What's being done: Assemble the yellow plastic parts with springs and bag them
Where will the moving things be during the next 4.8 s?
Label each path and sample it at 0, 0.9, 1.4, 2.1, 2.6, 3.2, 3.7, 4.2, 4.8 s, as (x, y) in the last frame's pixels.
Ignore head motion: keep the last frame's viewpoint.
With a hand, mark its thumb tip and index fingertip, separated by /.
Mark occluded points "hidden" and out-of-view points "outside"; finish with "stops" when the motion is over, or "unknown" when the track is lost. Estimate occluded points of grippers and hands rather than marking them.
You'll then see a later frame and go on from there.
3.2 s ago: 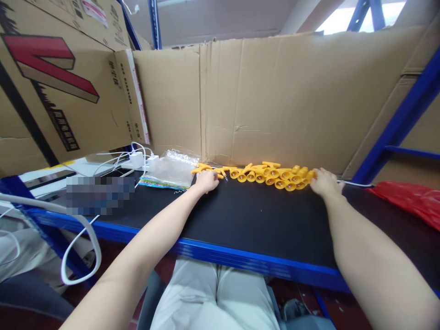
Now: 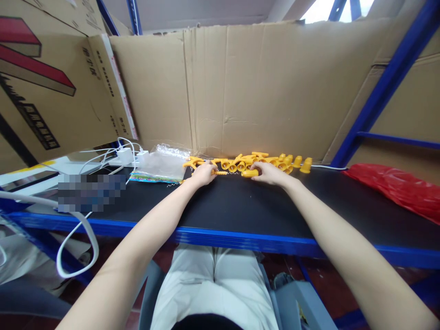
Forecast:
yellow T-handle with metal spiral: (217, 172) (219, 170) (222, 173) (222, 170) (222, 170) (222, 170) (222, 169) (222, 169) (239, 158)
yellow bell-shaped plastic sleeve: (251, 173) (245, 172) (240, 174) (239, 171) (240, 171) (238, 171) (238, 170) (239, 170) (256, 155)
left hand: (215, 175)/(216, 173) (218, 173)/(220, 170) (218, 175)/(220, 171) (218, 173)/(219, 169) (219, 173)/(220, 168) (218, 172)/(218, 168) (218, 172)/(219, 167) (218, 172)/(219, 167) (229, 173)/(227, 153)
right hand: (253, 178)/(251, 172) (247, 177)/(245, 171) (243, 179)/(241, 171) (243, 169)/(244, 175) (243, 174)/(242, 172) (241, 169)/(242, 175) (242, 167)/(245, 177) (242, 165)/(243, 175) (262, 152)/(262, 154)

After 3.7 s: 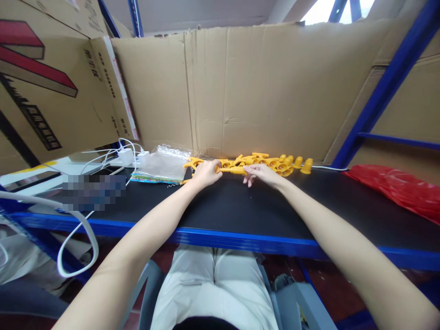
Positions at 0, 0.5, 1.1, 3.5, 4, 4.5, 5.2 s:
yellow T-handle with metal spiral: (222, 170) (222, 170) (239, 159) hidden hidden hidden hidden
yellow bell-shaped plastic sleeve: (239, 171) (239, 171) (257, 156) hidden hidden hidden hidden
yellow T-handle with metal spiral: (184, 182) (184, 182) (184, 182) (184, 182) (198, 180) (192, 181) (204, 166)
yellow bell-shaped plastic sleeve: hidden hidden hidden hidden hidden (266, 177) (251, 173)
left hand: (219, 172)/(220, 167) (218, 172)/(219, 167) (229, 174)/(227, 154) (225, 177)/(227, 177) (208, 164)/(209, 164) (195, 178)/(196, 176) (209, 166)/(209, 161)
right hand: (243, 168)/(245, 177) (242, 166)/(243, 176) (262, 152)/(262, 155) unknown

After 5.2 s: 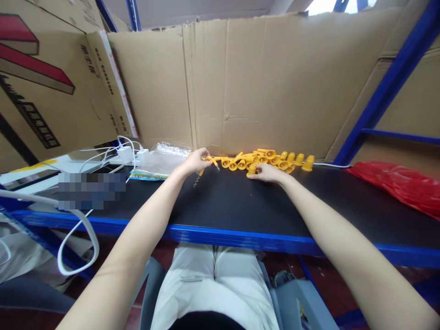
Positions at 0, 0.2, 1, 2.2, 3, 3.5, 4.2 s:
yellow T-handle with metal spiral: (203, 163) (204, 155) (209, 158) (221, 169) stops
yellow bell-shaped plastic sleeve: (252, 171) (250, 170) (240, 171) stops
left hand: (209, 164)/(209, 158) (208, 156)/(206, 148) (214, 158)/(209, 152) (220, 174)/(219, 168) (221, 173)/(221, 166) stops
right hand: (249, 177)/(255, 177) (250, 177)/(252, 172) (241, 176)/(241, 170) (242, 176)/(239, 167) (243, 164)/(245, 172) (245, 173)/(241, 165) (243, 165)/(243, 171)

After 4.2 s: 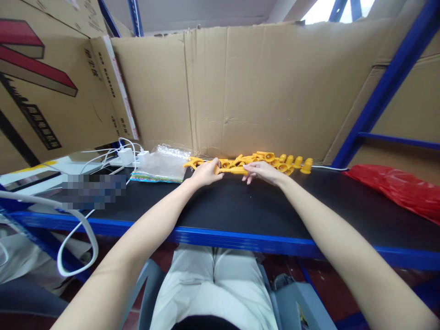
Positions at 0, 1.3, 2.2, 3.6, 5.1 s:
yellow T-handle with metal spiral: (221, 171) (225, 168) (224, 169) (226, 169) (254, 147)
yellow bell-shaped plastic sleeve: (239, 171) (242, 169) (244, 168) (241, 169) (267, 156)
right hand: (243, 167)/(243, 173) (239, 170)/(243, 175) (236, 166)/(239, 170) (241, 163)/(243, 174) (259, 156)/(258, 150)

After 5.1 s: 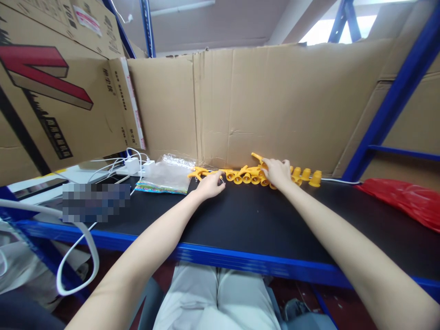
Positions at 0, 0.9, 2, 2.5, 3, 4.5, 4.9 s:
yellow T-handle with metal spiral: hidden (198, 174) (204, 162) (209, 172) (225, 189) (222, 190) (223, 184)
yellow bell-shaped plastic sleeve: hidden hidden hidden hidden hidden (318, 176) (290, 158)
left hand: (224, 184)/(225, 176) (206, 180)/(209, 178) (206, 171)/(207, 165) (216, 172)/(217, 168) (230, 194)/(231, 193) (220, 194)/(223, 191) (220, 190)/(223, 183)
right hand: (265, 168)/(263, 161) (314, 172)/(309, 168) (318, 181)/(317, 177) (319, 181)/(318, 177) (312, 189)/(311, 184) (319, 173)/(322, 172) (286, 164)/(291, 154)

